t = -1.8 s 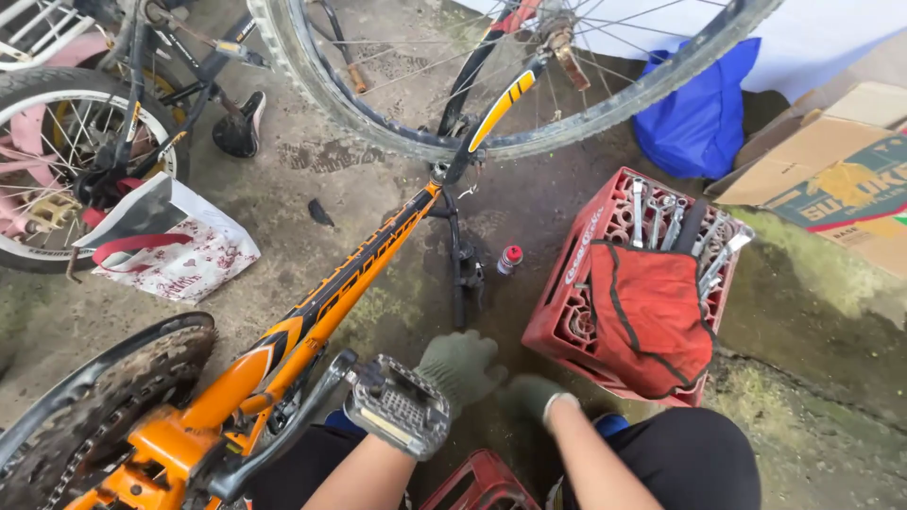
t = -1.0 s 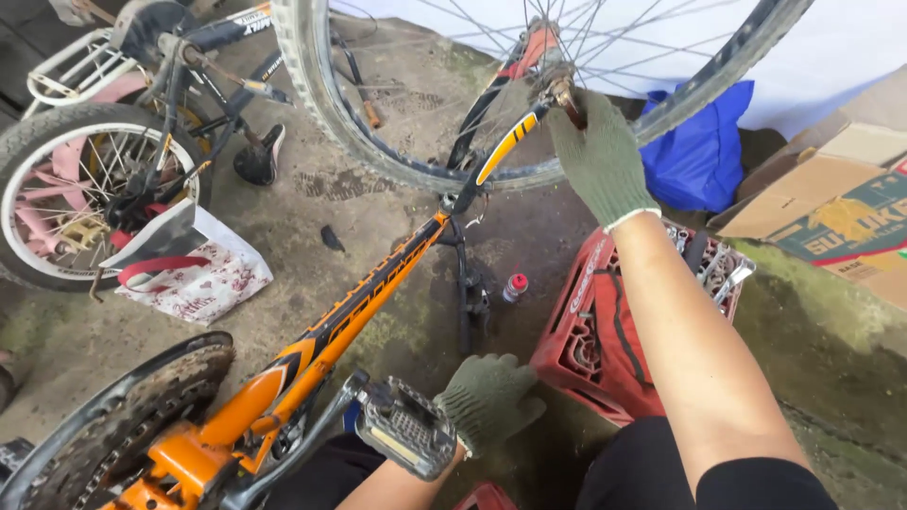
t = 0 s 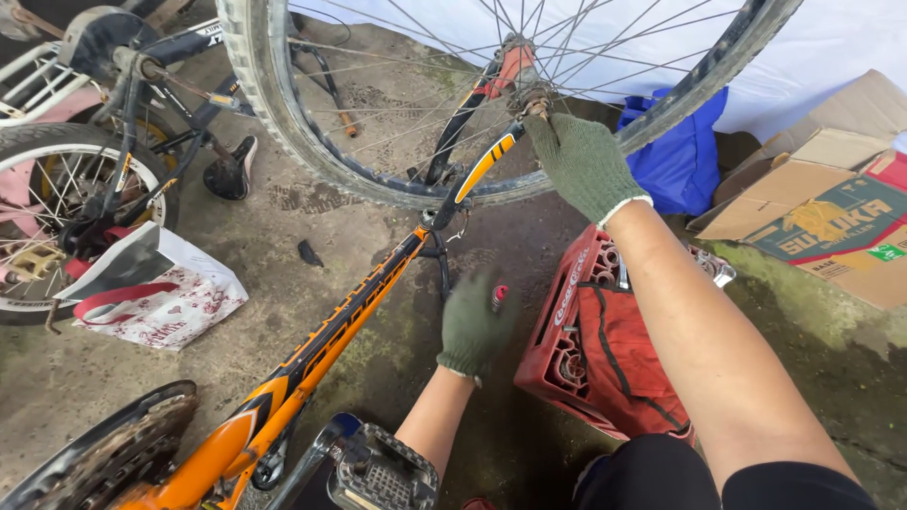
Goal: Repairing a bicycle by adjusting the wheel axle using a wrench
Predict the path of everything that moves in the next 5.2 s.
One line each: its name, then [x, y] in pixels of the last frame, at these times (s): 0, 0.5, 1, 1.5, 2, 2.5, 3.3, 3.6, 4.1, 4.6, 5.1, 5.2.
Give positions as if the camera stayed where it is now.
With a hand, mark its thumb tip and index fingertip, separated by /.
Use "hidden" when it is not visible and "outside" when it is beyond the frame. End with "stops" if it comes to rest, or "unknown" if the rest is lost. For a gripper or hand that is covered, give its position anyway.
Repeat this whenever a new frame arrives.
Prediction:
copper quick-release axle lever: [540, 116] [540, 117] [533, 110] [542, 112] [536, 104] [543, 108] [534, 100] [530, 96] [527, 113] [532, 115] [537, 118] [537, 110]
left hand: [518, 302]/[507, 286] [482, 218]/[446, 193] [505, 254]/[472, 213] outside/[547, 479] [424, 391]/[392, 365] [322, 16]/[287, 29] outside outside outside/[258, 3] outside/[255, 7] outside/[260, 4] outside/[263, 4]
right hand: [528, 118]/[549, 151] [534, 126]/[540, 138] [533, 145]/[538, 101] [501, 150]/[513, 120] [528, 113]/[525, 119] [514, 122]/[512, 133] [517, 103]/[511, 107] [518, 117]/[518, 92] [514, 135]/[517, 139] [518, 98]/[511, 109] [519, 142]/[518, 128] [544, 131]/[546, 118]

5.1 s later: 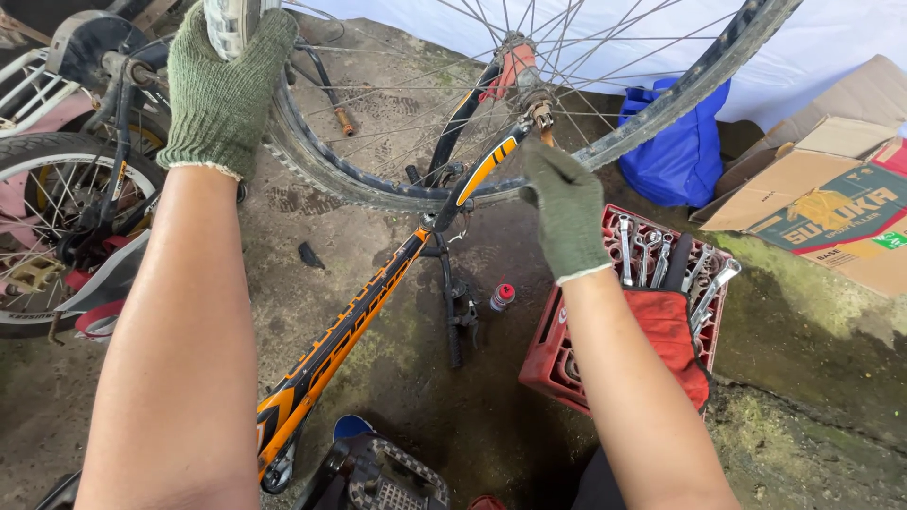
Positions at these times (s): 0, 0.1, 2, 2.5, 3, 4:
bicycle wheel with knobby grey tire: [524, 74] [524, 74] [525, 83] [524, 96] [523, 91] [512, 102]
left hand: [280, 13]/[257, 29] [282, 14]/[260, 29] [275, 39]/[263, 50] [291, 33]/[258, 16] [295, 40]/[265, 41] [290, 90]/[252, 77]
right hand: [528, 158]/[527, 143] [554, 147]/[556, 134] [460, 383]/[452, 367] unknown

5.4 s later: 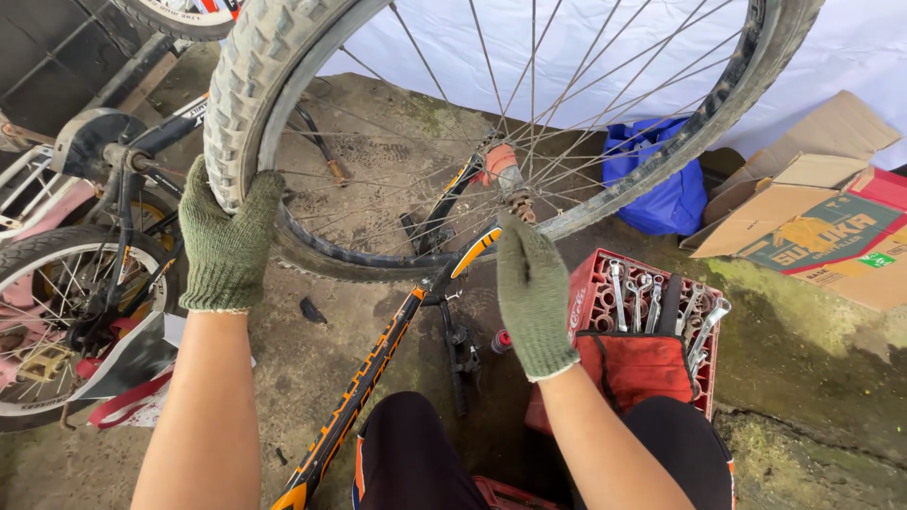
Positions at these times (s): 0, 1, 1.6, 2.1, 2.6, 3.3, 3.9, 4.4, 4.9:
left hand: [289, 191]/[223, 160] [295, 190]/[230, 149] [285, 176]/[229, 153] [271, 180]/[230, 157] [285, 185]/[232, 158] [285, 183]/[227, 156] [291, 186]/[225, 151] [263, 178]/[240, 155] [281, 182]/[231, 150]
right hand: [508, 229]/[507, 218] [499, 232]/[499, 219] [547, 243]/[554, 232] [524, 219]/[513, 200] [511, 245]/[493, 253] [559, 221]/[546, 215] [521, 253]/[524, 239] [513, 229]/[520, 204] [517, 246]/[502, 235]

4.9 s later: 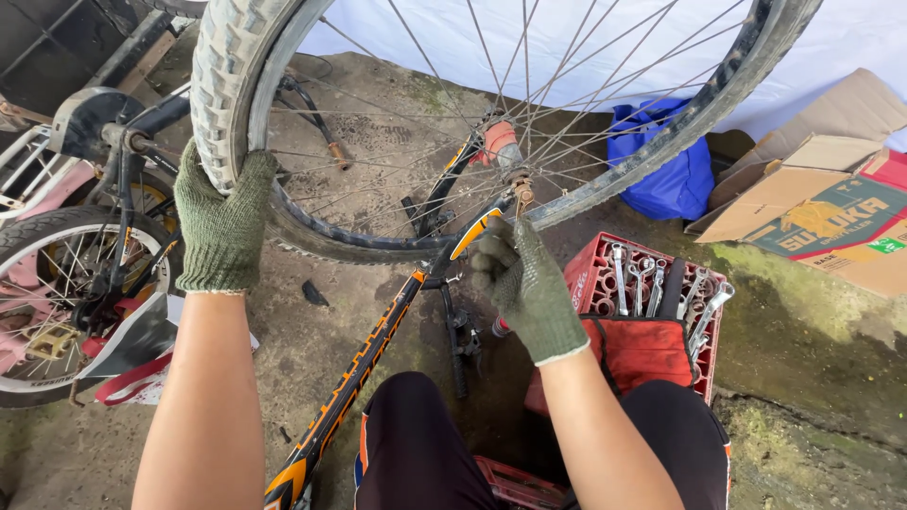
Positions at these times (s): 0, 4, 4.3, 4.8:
right hand: [522, 227]/[507, 216] [576, 187]/[574, 189] [620, 92]/[632, 110] [610, 83]/[618, 99]

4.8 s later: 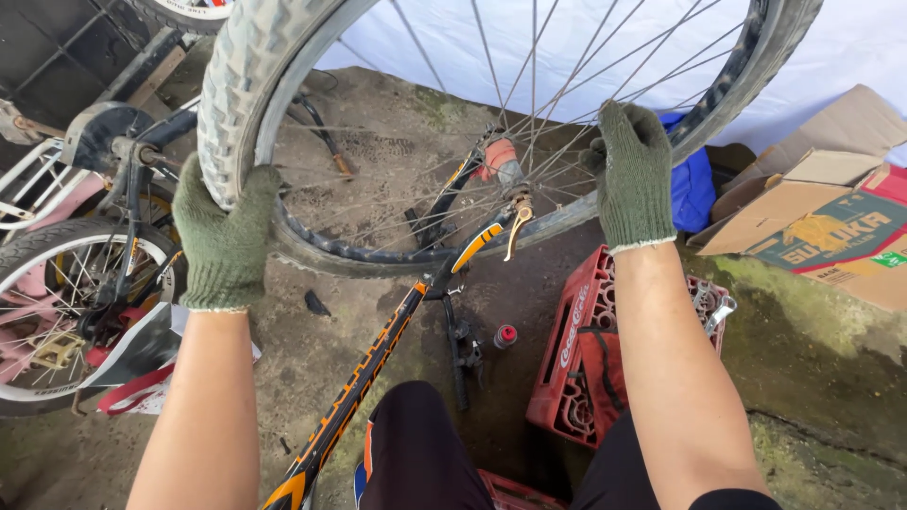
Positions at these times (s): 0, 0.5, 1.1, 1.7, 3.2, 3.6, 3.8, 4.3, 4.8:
copper quick-release axle lever: [516, 232] [516, 232] [519, 214] [521, 213] [536, 218] [521, 209] [518, 207] [526, 219] [521, 208]
left hand: [264, 171]/[244, 166] [265, 174]/[238, 165] [274, 173]/[219, 143] [281, 146]/[221, 103] [280, 159]/[231, 127] [280, 160]/[230, 127] [282, 163]/[232, 127] [281, 163]/[233, 126] [280, 154]/[227, 119]
right hand: [610, 102]/[617, 118] [581, 160]/[583, 197] [506, 228]/[511, 215] [515, 232]/[514, 230] [551, 244]/[549, 234] [525, 216]/[516, 207] [511, 232]/[507, 213] [534, 239]/[515, 238] [536, 210]/[533, 198]

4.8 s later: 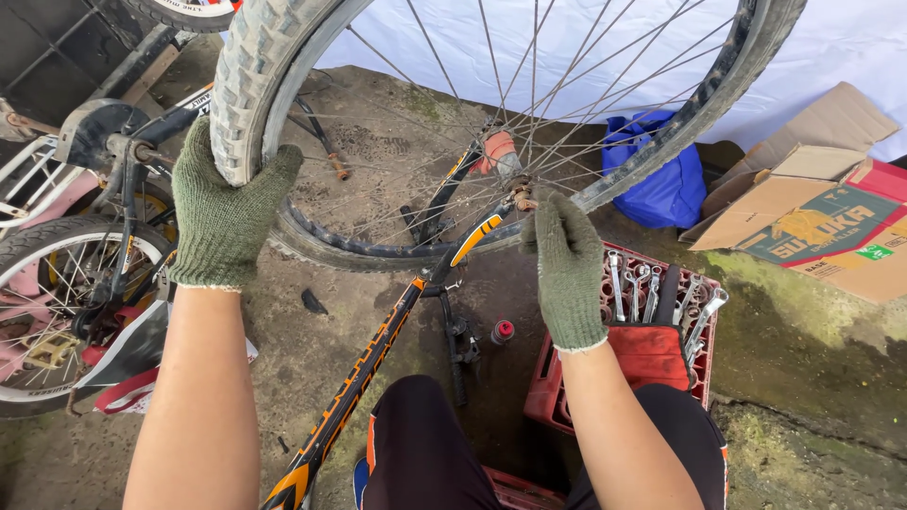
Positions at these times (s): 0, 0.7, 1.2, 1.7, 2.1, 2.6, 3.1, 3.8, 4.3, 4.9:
copper quick-release axle lever: [527, 203] [521, 211] [539, 212] [522, 210] [522, 220] [527, 214] [534, 205] [525, 220] [524, 202] [534, 227]
left hand: [293, 150]/[240, 116] [289, 156]/[257, 138] stops
right hand: [543, 204]/[539, 193] [524, 229]/[499, 233] [563, 214]/[551, 204] [523, 228]/[528, 211] [529, 230]/[522, 236] [527, 225]/[524, 237] [556, 198]/[551, 206] [536, 205]/[503, 212] [515, 203]/[511, 231] [591, 125]/[600, 142]

